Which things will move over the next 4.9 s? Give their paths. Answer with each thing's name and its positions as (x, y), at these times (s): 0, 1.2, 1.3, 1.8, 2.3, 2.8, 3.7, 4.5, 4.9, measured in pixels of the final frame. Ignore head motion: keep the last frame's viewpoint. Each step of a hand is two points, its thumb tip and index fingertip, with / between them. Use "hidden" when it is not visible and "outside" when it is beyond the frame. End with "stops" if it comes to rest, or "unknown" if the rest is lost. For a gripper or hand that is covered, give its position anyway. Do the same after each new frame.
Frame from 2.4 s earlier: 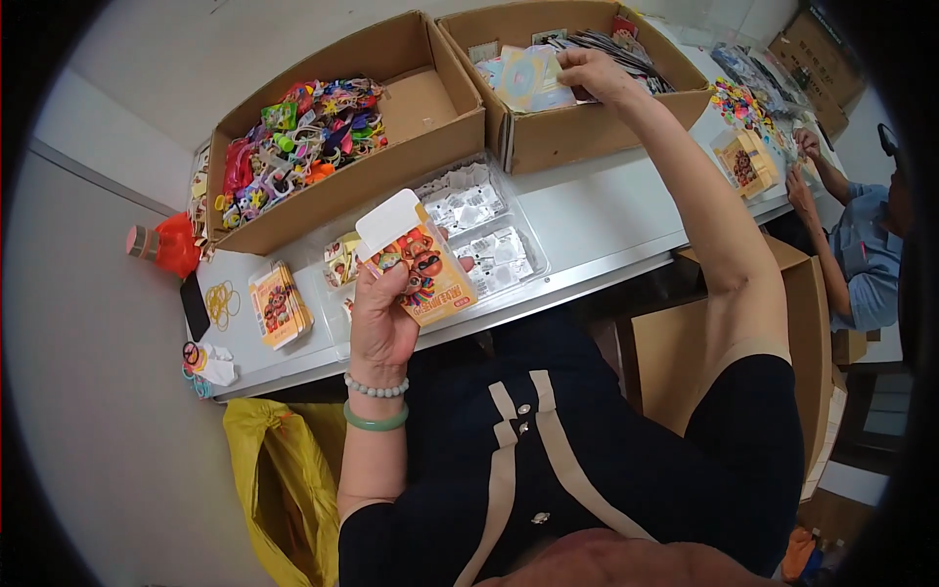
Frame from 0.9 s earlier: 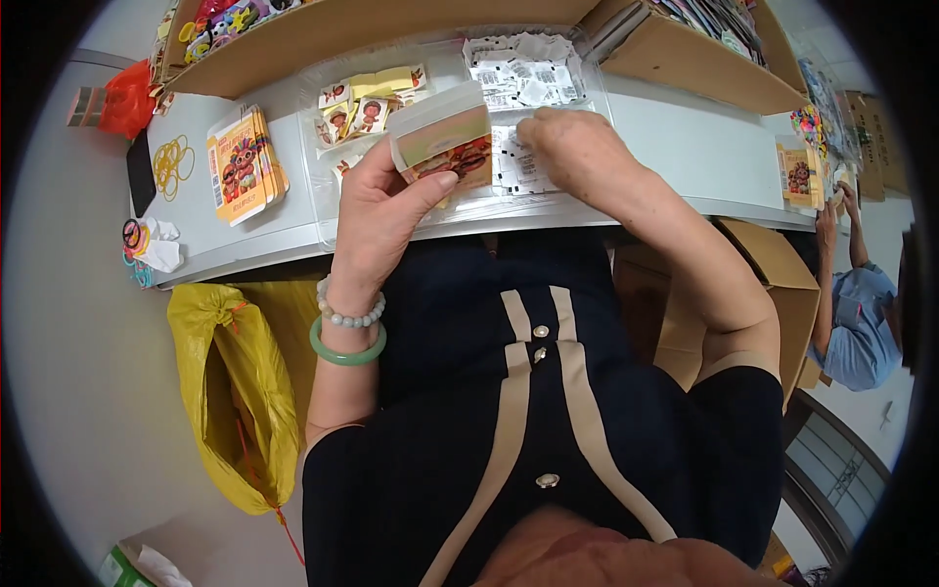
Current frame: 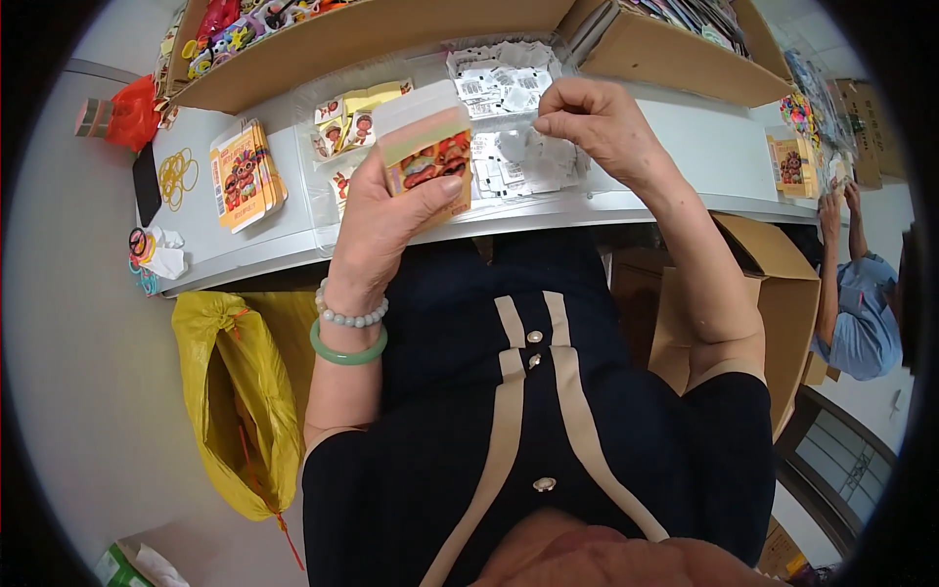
orange cartoon-printed carton: (428, 158) (430, 154) (430, 152) (463, 171) (280, 171) (301, 178) (418, 186) (343, 120) (361, 123)
small white packet: (516, 144) (549, 110) (555, 100) hidden hidden hidden hidden hidden hidden
left hand: (459, 181)/(446, 136) (461, 185)/(447, 141) (461, 185)/(447, 142) (499, 208)/(489, 154) (309, 170)/(296, 128) (332, 171)/(316, 138) (462, 228)/(460, 171) (379, 147)/(369, 98) (385, 147)/(384, 106)
right hand: (543, 128)/(544, 125) (546, 97)/(549, 97) (548, 97)/(544, 87) (485, 143)/(454, 106) (455, 146)/(443, 137) (429, 171)/(418, 162) (440, 171)/(425, 166) (504, 13)/(485, 1) outside

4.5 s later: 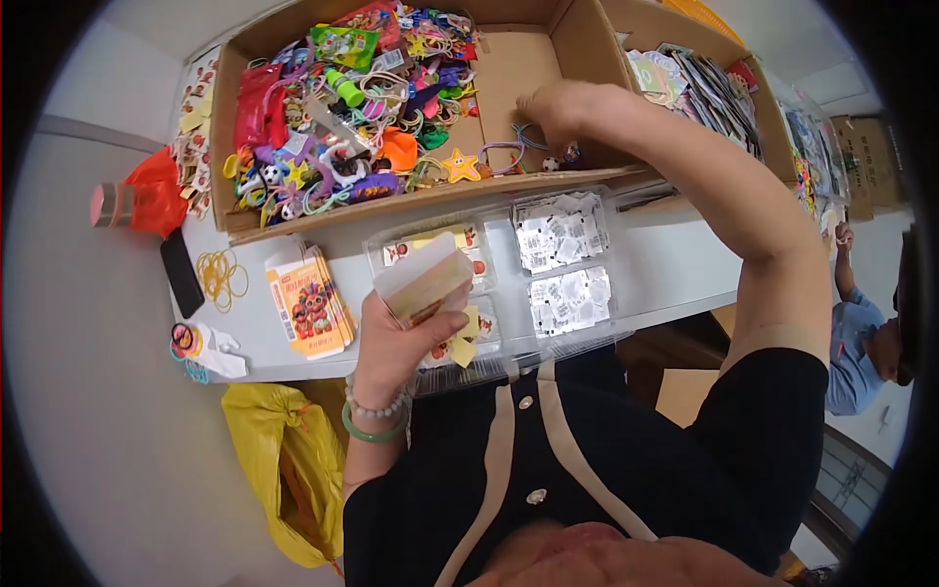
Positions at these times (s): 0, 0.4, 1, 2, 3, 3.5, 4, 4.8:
orange cartoon-printed carton: (425, 286) (440, 286) (445, 296) (457, 275) (482, 261) (478, 261) (476, 265) (422, 280)
blue cord with orange charm: hidden hidden hidden hidden (489, 263) (464, 238) (473, 262) (542, 296)
left hand: (465, 322)/(446, 261) (470, 321)/(456, 265) (472, 328)/(457, 275) (488, 305)/(469, 261) (526, 308)/(509, 244) (515, 306)/(499, 238) (512, 308)/(501, 244) (458, 301)/(448, 243)
right hand: (549, 133)/(529, 112) (527, 109)/(518, 99) (457, 163)/(448, 161) (470, 154)/(453, 139) (525, 244)/(513, 239) (513, 238)/(486, 229) (521, 265)/(498, 263) (543, 270)/(531, 259)

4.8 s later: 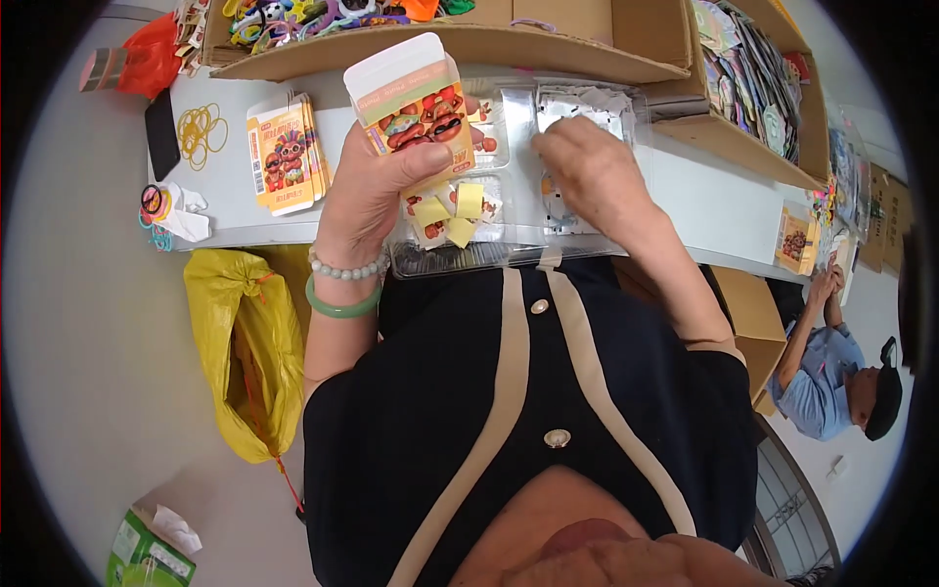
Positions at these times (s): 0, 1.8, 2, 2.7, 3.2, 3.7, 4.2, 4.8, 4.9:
orange cartoon-printed carton: (415, 120) (498, 179) (488, 173) (482, 167) (479, 163) (358, 165) (463, 176) stops
blue cord with orange charm: (547, 185) (525, 164) (515, 189) (495, 158) hidden hidden hidden hidden hidden
left hand: (453, 147)/(454, 90) (521, 238)/(521, 155) (510, 236)/(511, 154) (512, 224)/(515, 156) (513, 219)/(520, 160) (391, 185)/(389, 128) (486, 214)/(480, 163) (485, 206)/(477, 163) (485, 204)/(477, 161)
right hand: (553, 157)/(543, 141) (573, 157)/(565, 136) (561, 160)/(548, 144) (534, 161)/(516, 140) (528, 190)/(497, 165) (571, 153)/(561, 139) (575, 137)/(576, 122) (561, 130)/(557, 108) (566, 126)/(563, 110)

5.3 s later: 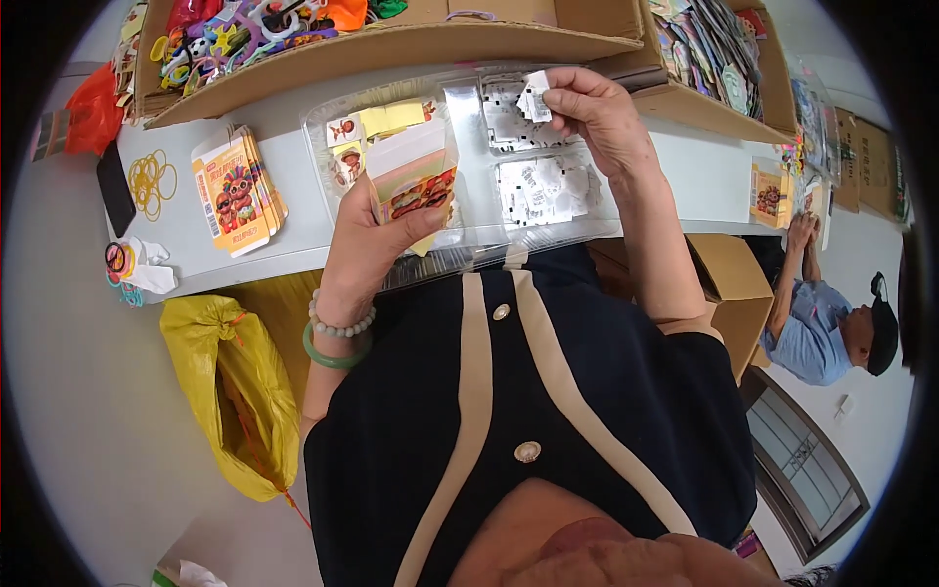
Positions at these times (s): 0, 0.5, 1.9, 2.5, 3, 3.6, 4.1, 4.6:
orange cartoon-printed carton: (414, 179) (417, 180) (420, 179) (424, 177) (434, 181) (398, 189) (295, 195) (329, 180)
small white packet: (536, 97) (559, 92) (553, 107) (542, 102) (546, 99) hidden hidden hidden
left hand: (443, 213)/(426, 166) (438, 214)/(428, 165) (448, 214)/(433, 166) (451, 213)/(435, 163) (457, 219)/(440, 159) (434, 228)/(410, 160) (327, 206)/(304, 155) (370, 204)/(346, 152)
right hand: (545, 90)/(541, 87) (558, 95)/(563, 90) (551, 107)/(545, 98) (558, 93)/(556, 90) (553, 101)/(550, 86) (456, 161)/(431, 150) (420, 142)/(411, 126) (444, 108)/(445, 105)

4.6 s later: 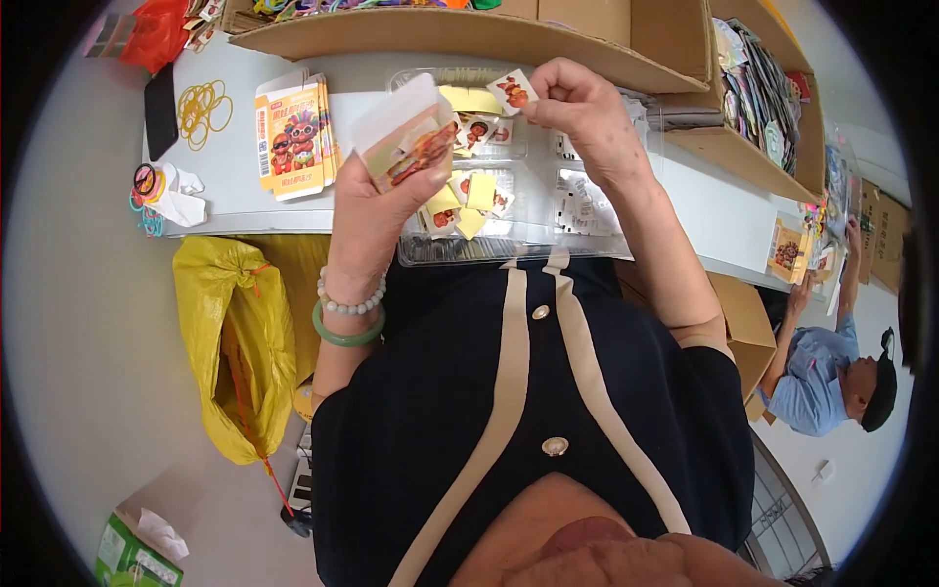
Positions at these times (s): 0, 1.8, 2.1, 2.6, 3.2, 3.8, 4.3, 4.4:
orange cartoon-printed carton: (408, 141) (543, 150) (556, 159) (555, 205) (550, 259) (550, 255) stops
left hand: (446, 172)/(429, 120) (540, 179)/(538, 122) (541, 173)/(545, 131) (532, 177)/(555, 179) (544, 210)/(552, 235) (550, 250)/(542, 234) (546, 244)/(543, 228) (542, 238)/(543, 223)
right hand: (528, 104)/(529, 102) (587, 147)/(548, 134) (590, 144)/(555, 137) (582, 190)/(563, 166) (574, 263)/(562, 220) (578, 234)/(563, 210) (575, 247)/(554, 207) (578, 246)/(558, 208)

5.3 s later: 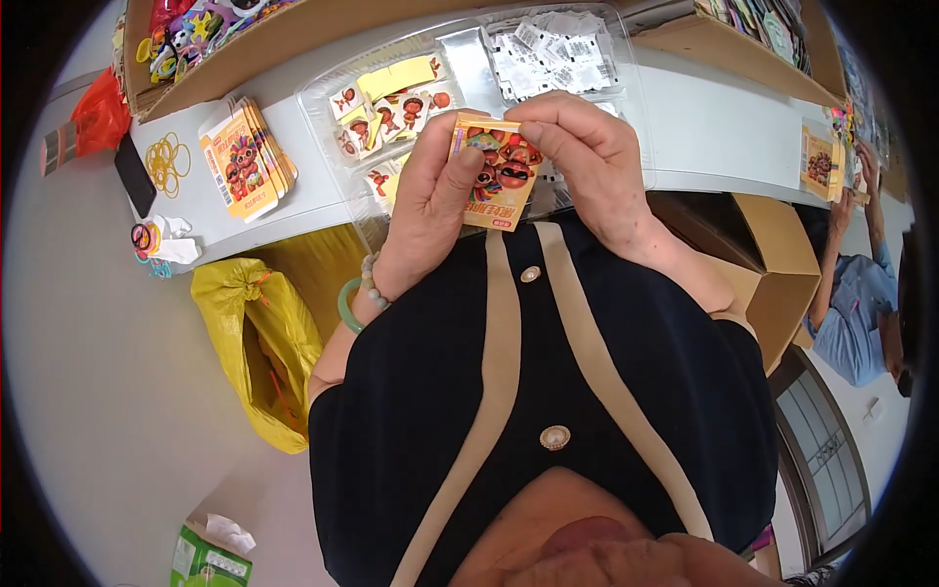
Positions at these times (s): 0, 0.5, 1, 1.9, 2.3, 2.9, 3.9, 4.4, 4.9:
orange cartoon-printed carton: (496, 172) (483, 170) (482, 169) (747, 114) stops
orange cartoon-printed carton: (241, 166) (241, 166) (241, 166) (252, 152) (229, 159) (468, 152) (469, 194) (481, 128) (476, 109)
left hand: (473, 143)/(490, 126) (457, 138)/(455, 91) (452, 131)/(456, 98) (280, 150)/(227, 154) (240, 172)/(198, 182) (400, 112)/(491, 96) (454, 126)/(465, 90) (461, 121)/(461, 82) (457, 121)/(434, 68)
right hand: (532, 131)/(506, 126) (532, 140)/(508, 121) (515, 152)/(494, 124) (674, 83)/(665, 64) (615, 79)/(605, 61) (510, 111)/(508, 92) (499, 168)/(464, 121) (517, 133)/(487, 84) (515, 106)/(509, 61)

